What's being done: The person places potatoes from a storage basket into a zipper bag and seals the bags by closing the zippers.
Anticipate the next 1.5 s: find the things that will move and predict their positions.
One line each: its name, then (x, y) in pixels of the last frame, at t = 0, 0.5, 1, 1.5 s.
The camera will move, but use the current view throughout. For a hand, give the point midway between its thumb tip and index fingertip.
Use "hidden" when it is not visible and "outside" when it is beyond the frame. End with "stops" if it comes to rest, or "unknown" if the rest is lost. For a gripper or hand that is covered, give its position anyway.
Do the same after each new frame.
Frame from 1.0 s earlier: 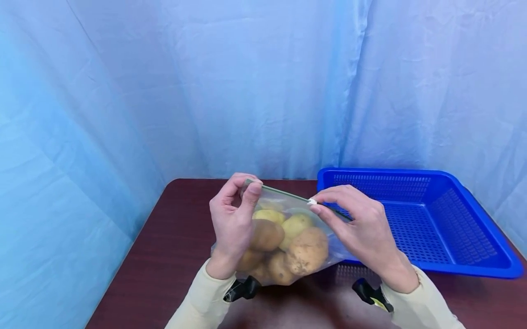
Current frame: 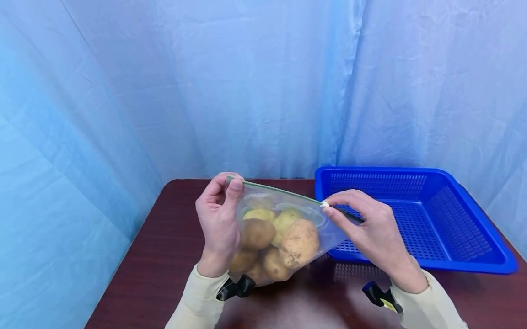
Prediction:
white zipper slider: (324, 204) (330, 206) (341, 210) hidden
right hand: (327, 207) (331, 209) (343, 213) unknown

